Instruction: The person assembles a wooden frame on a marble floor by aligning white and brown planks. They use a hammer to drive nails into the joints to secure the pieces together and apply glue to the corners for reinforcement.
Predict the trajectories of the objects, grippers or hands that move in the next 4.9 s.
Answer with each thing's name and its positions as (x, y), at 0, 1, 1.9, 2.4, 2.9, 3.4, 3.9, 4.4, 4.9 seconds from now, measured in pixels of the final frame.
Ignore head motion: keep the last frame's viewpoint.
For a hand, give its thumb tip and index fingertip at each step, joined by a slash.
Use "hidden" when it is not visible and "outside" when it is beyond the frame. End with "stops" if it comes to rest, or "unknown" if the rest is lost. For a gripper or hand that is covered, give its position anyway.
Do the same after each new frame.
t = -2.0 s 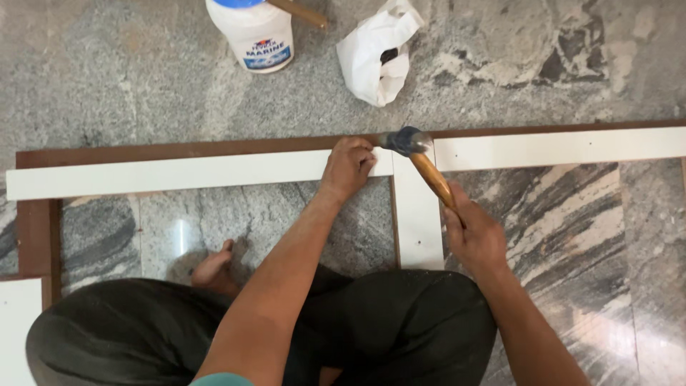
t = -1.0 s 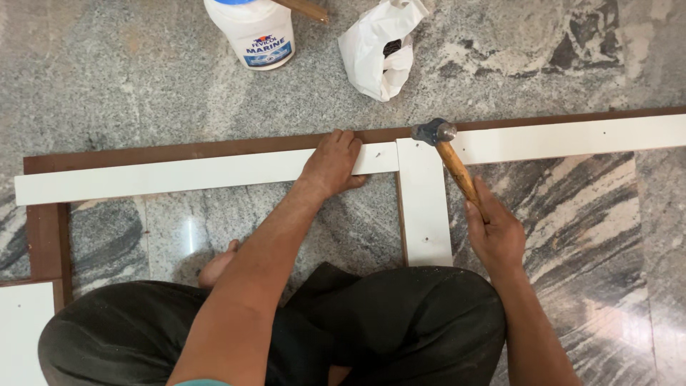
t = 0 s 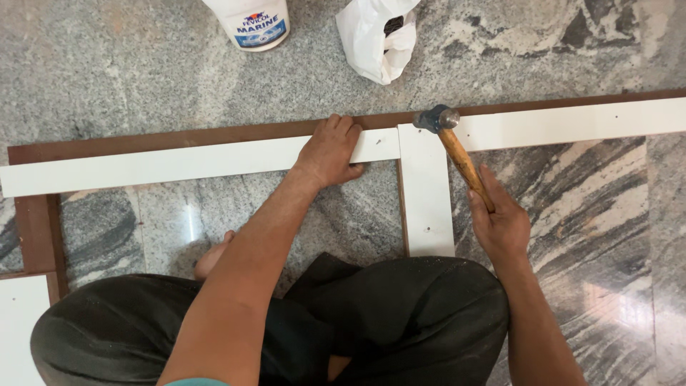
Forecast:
ball-peen hammer with wooden handle: (459, 157) (461, 155) (472, 164) (457, 154) (461, 156) (462, 155) (464, 156) (461, 161) (458, 156)
long narrow white plank: (202, 162) (202, 163) (228, 164) (204, 163) (214, 163) stops
left hand: (358, 168)/(355, 134) (361, 169)/(353, 135) (367, 172)/(358, 144) (364, 168)/(356, 134) (362, 170)/(357, 133) (357, 169)/(359, 132) (369, 180)/(361, 122) (373, 166)/(368, 121) (366, 169)/(363, 168)

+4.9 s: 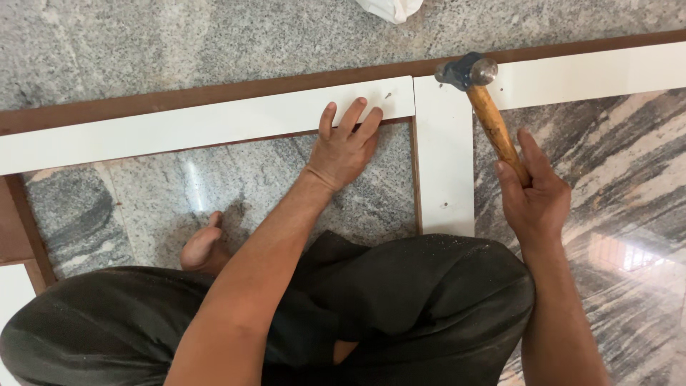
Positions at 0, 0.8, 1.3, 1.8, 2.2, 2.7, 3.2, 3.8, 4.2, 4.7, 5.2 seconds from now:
ball-peen hammer with wooden handle: (490, 119) (488, 122) (492, 120) (490, 116) (495, 117) (473, 129) (499, 134) (437, 137) (504, 145) (439, 138) (426, 139)
long narrow white plank: (188, 125) (187, 122) (192, 127) (191, 129) (192, 130) (186, 132) (179, 127) (180, 134) (182, 130) (177, 129) (175, 134)
left hand: (375, 133)/(371, 132) (370, 136)/(365, 82) (370, 131)/(372, 80) (371, 132)/(372, 83) (373, 132)/(373, 82) (374, 132)/(371, 83) (372, 136)/(370, 87) (372, 139)/(372, 92) (371, 137)/(370, 91) (371, 136)/(370, 88) (373, 141)/(368, 63)
right hand: (500, 163)/(525, 133) (498, 166)/(524, 136) (499, 163)/(528, 133) (498, 162)/(525, 131) (502, 164)/(531, 132) (488, 179)/(497, 148) (502, 170)/(503, 157) (466, 178)/(469, 150) (499, 175)/(496, 163) (476, 177)/(475, 165) (458, 180)/(452, 146)

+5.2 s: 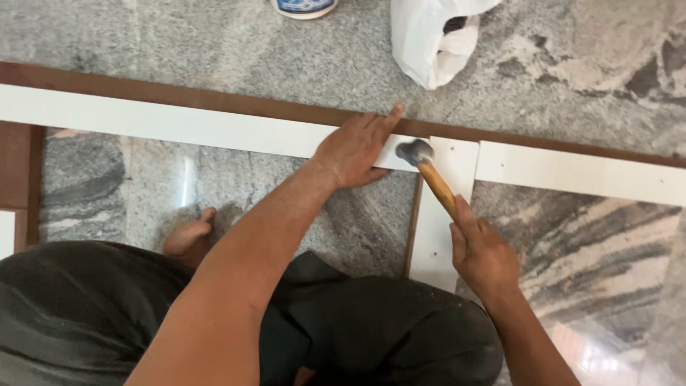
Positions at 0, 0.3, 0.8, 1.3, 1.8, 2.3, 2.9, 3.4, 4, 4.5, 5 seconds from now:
ball-peen hammer with wooden handle: (435, 184) (573, 234) (516, 178) (491, 132) (508, 168) (493, 166) (493, 112) (481, 146) (473, 171) (503, 165) (550, 198)
long narrow white plank: (206, 129) (210, 122) (213, 125) (212, 130) (219, 123) (215, 125) (224, 126) (217, 127) (209, 128) (210, 120) (213, 122)
left hand: (385, 175)/(397, 106) (385, 173)/(397, 105) (385, 168)/(386, 110) (365, 163)/(375, 118) (350, 162)/(352, 119) (346, 161)/(348, 119) (349, 157)/(347, 120) (347, 159)/(346, 120) (345, 159)/(345, 119) (343, 153)/(343, 113) (344, 161)/(346, 121)
right hand: (458, 228)/(458, 196) (516, 258)/(535, 244) (509, 218)/(521, 205) (509, 174)/(517, 140) (500, 219)/(526, 192) (495, 215)/(517, 187) (527, 144)/(521, 117) (493, 182)/(500, 158) (490, 210)/(496, 187) (495, 211)/(503, 192) (482, 211)/(488, 193)

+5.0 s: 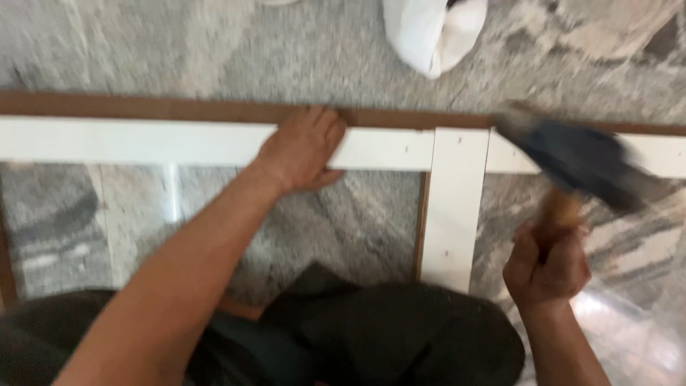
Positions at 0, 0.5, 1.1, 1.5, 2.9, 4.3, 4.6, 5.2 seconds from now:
ball-peen hammer with wooden handle: (563, 202) (507, 225) (460, 246) (482, 251) (491, 264) (263, 220) (226, 203) (218, 191)
left hand: (337, 174)/(336, 130) (336, 171)/(334, 131) outside outside (236, 136)/(231, 103) (183, 152)/(179, 146) (184, 151)/(179, 147) (187, 156)/(180, 152)
right hand: (490, 218)/(496, 199) (510, 276)/(532, 253) (477, 289)/(511, 270) (490, 283)/(530, 269) (490, 309)/(536, 293) (265, 278)/(280, 243) (247, 267)/(247, 225) (246, 253)/(239, 213)

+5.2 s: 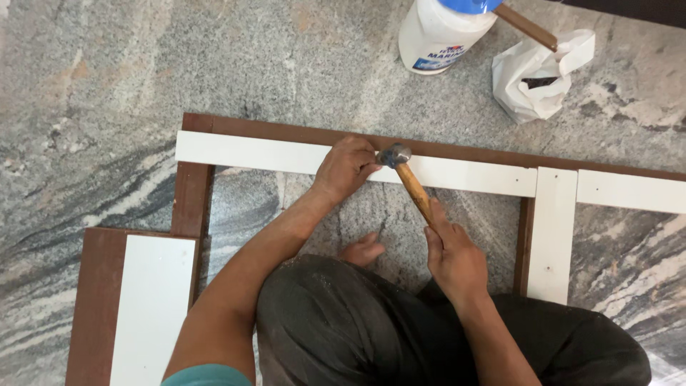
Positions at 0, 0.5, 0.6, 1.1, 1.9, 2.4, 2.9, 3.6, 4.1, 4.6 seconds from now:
ball-peen hammer with wooden handle: (414, 190) (422, 189) (434, 181) (424, 193) (411, 188) (444, 196) (440, 192) (436, 188) (432, 188) (428, 186)
long narrow white plank: (353, 164) (353, 164) (353, 164) (349, 174) (338, 165) (341, 165) (344, 166) stops
left hand: (379, 170)/(374, 167) (376, 170)/(372, 166) (371, 180)/(370, 155) (342, 198)/(336, 127) (343, 206)/(333, 135) (337, 184)/(338, 150) (342, 179)/(336, 146) (335, 178)/(336, 140) stops
right hand: (429, 234)/(433, 203) (433, 232)/(438, 199) (444, 232)/(456, 198) (431, 230)/(437, 199) (420, 229)/(431, 199) (445, 242)/(463, 214) (441, 233)/(457, 206) (439, 229)/(453, 202) (436, 229)/(450, 202) (433, 225)/(447, 198)

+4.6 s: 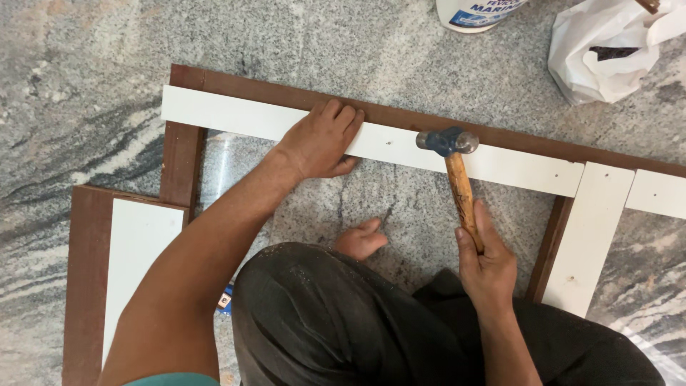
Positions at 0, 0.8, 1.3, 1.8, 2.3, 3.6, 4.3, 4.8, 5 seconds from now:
ball-peen hammer with wooden handle: (460, 184) (458, 190) (428, 173) (426, 157) (419, 150) (465, 190) (433, 224) (425, 222) (430, 238)
long narrow white plank: (367, 140) (361, 134) (359, 130) (358, 122) (351, 123) (358, 145) (360, 143) (359, 146) (363, 135)
left hand: (352, 160)/(357, 112) (354, 157)/(359, 113) (351, 154)/(357, 108) (347, 152)/(355, 107) (347, 150)/(353, 101) (345, 164)/(351, 121) (347, 157)/(351, 95) (344, 160)/(346, 103) (346, 154)/(350, 97)
right hand: (458, 231)/(480, 201) (458, 231)/(476, 209) (449, 226)/(458, 198) (443, 219)/(450, 183) (435, 204)/(440, 171) (459, 246)/(483, 210) (470, 252)/(451, 231) (466, 240)/(439, 223) (474, 258)/(450, 239)

